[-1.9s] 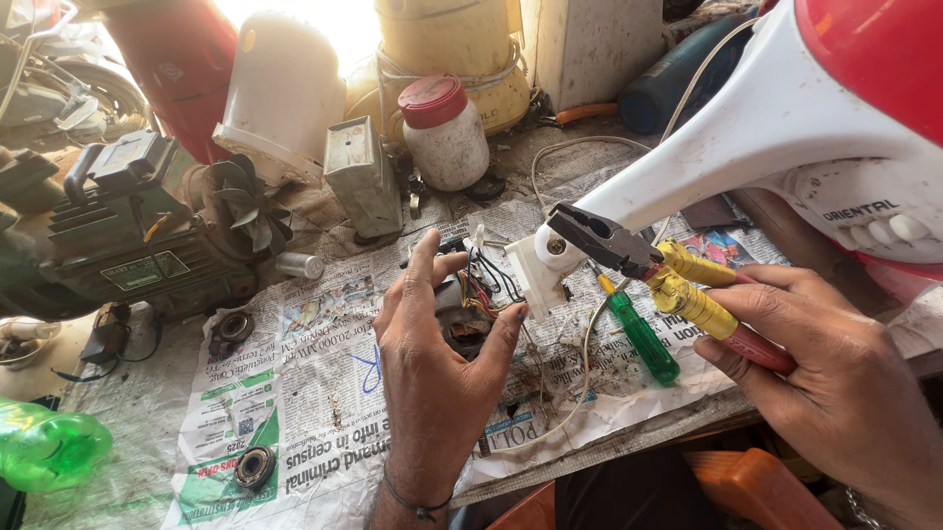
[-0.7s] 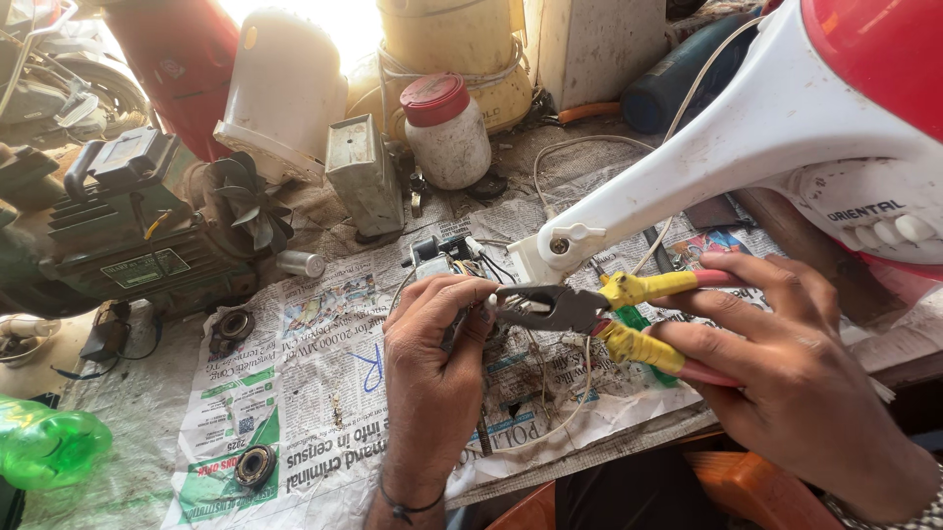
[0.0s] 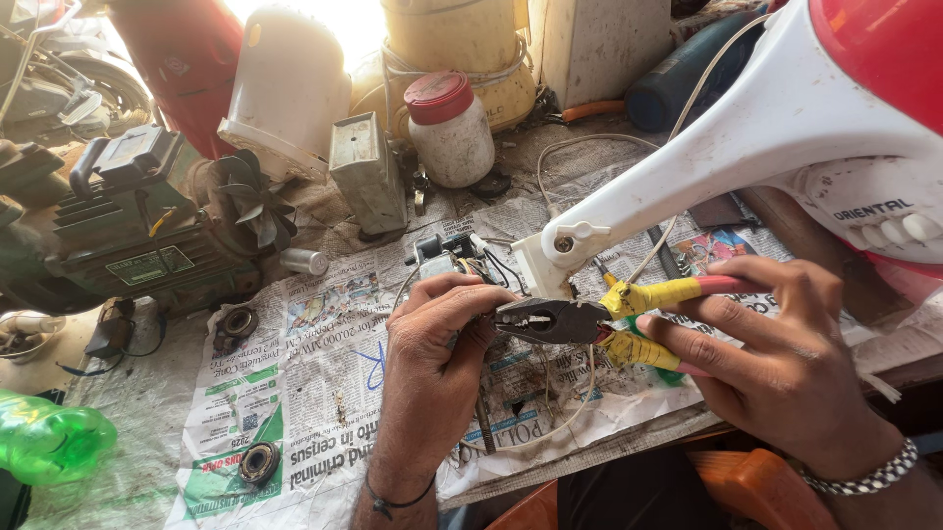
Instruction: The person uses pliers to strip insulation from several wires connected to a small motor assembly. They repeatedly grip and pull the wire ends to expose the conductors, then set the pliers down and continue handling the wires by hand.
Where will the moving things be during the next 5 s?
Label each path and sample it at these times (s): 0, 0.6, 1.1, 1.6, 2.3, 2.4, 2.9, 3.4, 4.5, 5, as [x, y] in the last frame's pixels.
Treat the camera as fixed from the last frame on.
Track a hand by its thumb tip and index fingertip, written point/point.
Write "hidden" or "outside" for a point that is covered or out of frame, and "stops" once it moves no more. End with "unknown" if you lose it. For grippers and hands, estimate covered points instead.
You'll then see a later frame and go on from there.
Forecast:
pliers with yellow-taped red handles: [613, 321] [607, 321] [605, 315] [607, 315] [606, 316] [604, 318] [646, 317] [677, 281] [650, 305] [628, 315]
left hand: [494, 323]/[513, 300] [508, 328]/[507, 297] [504, 320]/[509, 297] [496, 320]/[506, 299] [513, 324]/[508, 298] [520, 323]/[504, 299] [534, 310]/[506, 319] [510, 309]/[495, 290] [508, 317]/[503, 299] [512, 314]/[506, 305]
right hand: [674, 351]/[644, 319] [668, 365]/[632, 321] [669, 361]/[643, 321] [663, 353]/[631, 317] [671, 358]/[647, 319] [671, 361]/[643, 321] [667, 381]/[647, 338] [730, 355]/[722, 311] [735, 364]/[711, 318] [714, 368]/[687, 329]

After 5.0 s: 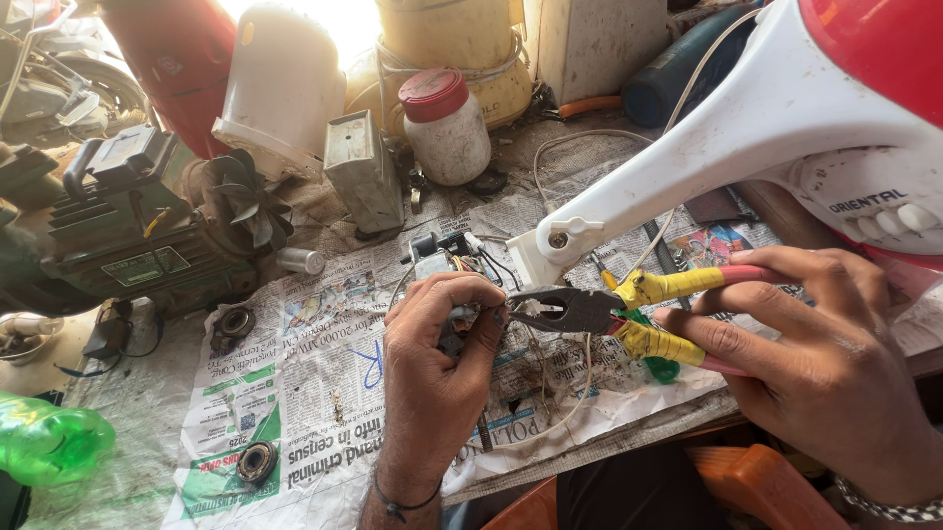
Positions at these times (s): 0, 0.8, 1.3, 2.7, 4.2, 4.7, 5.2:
pliers with yellow-taped red handles: [625, 312] [621, 319] [618, 320] [619, 306] [614, 328] stops
right hand: [711, 365]/[684, 326] [684, 353]/[660, 313] [678, 352]/[667, 321] [675, 345]/[652, 305] [663, 310]/[687, 272] [671, 310]/[689, 284] [662, 325]/[692, 286]

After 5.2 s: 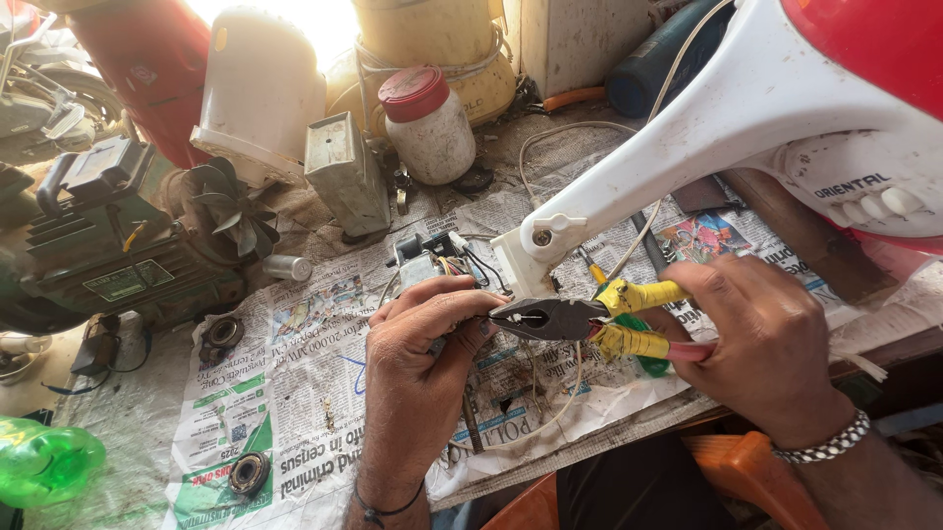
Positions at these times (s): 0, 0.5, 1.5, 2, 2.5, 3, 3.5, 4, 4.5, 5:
pliers with yellow-taped red handles: [604, 319] [603, 312] [608, 322] [602, 320] [601, 311] [600, 315] [599, 320] [600, 331] [608, 349] [594, 345]
left hand: [489, 325]/[499, 303] [481, 323]/[492, 302] [488, 331]/[500, 309] [489, 331]/[493, 305] [487, 326]/[486, 305] [483, 325]/[488, 302] [486, 325]/[489, 303] [498, 312]/[496, 303] [492, 316]/[494, 305] [508, 321]/[503, 320]
right hand: [652, 318]/[680, 278] [655, 333]/[655, 316] [651, 311]/[671, 269] [659, 331]/[670, 273] [656, 342]/[653, 318] [650, 342]/[646, 314] [652, 346]/[630, 311] [677, 393]/[662, 368] [678, 396]/[673, 396] [657, 429]/[658, 408]

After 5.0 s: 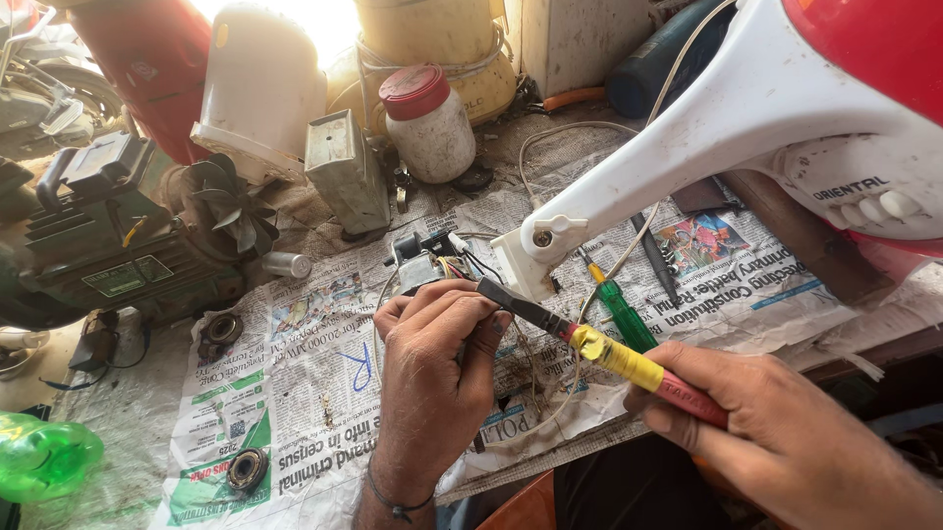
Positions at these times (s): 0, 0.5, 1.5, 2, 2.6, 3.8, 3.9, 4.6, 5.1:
pliers with yellow-taped red handles: [592, 343] [580, 340] [654, 275] [660, 266] [641, 275] [609, 313] [612, 306] [612, 299] [605, 302]
left hand: [507, 317]/[501, 316] [496, 328]/[505, 329] [488, 298]/[471, 312] [479, 306]/[466, 266] [493, 310]/[480, 287] [502, 319]/[490, 292] [503, 308]/[492, 284] [500, 309]/[487, 293] [499, 317]/[489, 297]
right hand: [654, 426]/[655, 406] [636, 417]/[627, 397] [751, 350]/[725, 306] [734, 333]/[712, 284] [716, 342]/[697, 293] [684, 361]/[656, 317] [677, 362]/[652, 325] [673, 358]/[654, 325] [670, 337]/[647, 305]

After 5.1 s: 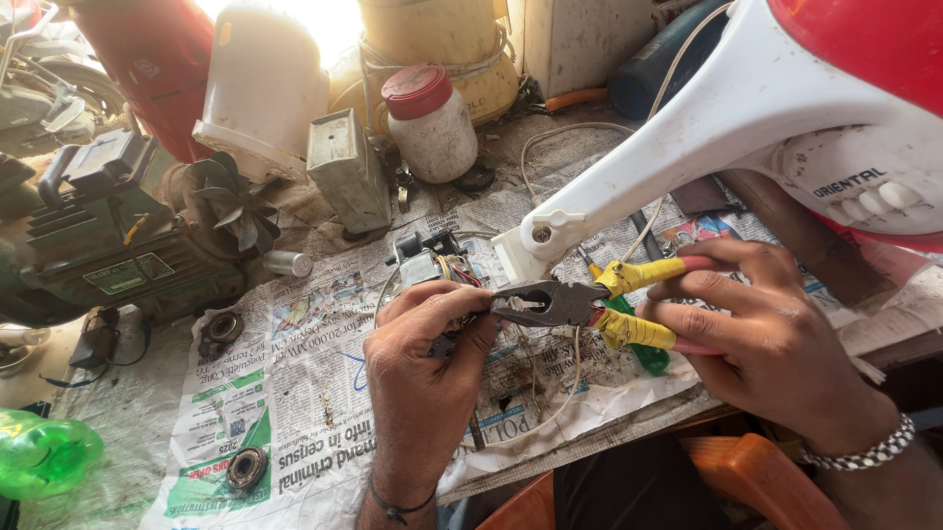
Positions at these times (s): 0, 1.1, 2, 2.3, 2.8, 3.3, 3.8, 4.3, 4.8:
pliers with yellow-taped red handles: [607, 303] [620, 317] [612, 316] [690, 269] [650, 301] [669, 285] [627, 306] stops
left hand: [500, 318]/[491, 297] [514, 335]/[506, 312] [513, 315]/[503, 300] [508, 303]/[509, 296] [488, 305]/[487, 282] [505, 314]/[504, 292] [500, 316]/[505, 293] [504, 321]/[501, 296] [502, 317]/[498, 297]
right hand: [672, 339]/[649, 307] [666, 318]/[675, 264] [649, 362]/[639, 307] [701, 332]/[685, 324] [695, 346]/[712, 281] [738, 349]/[725, 309] [712, 356]/[695, 318] [708, 360]/[699, 319] [706, 356]/[691, 313]

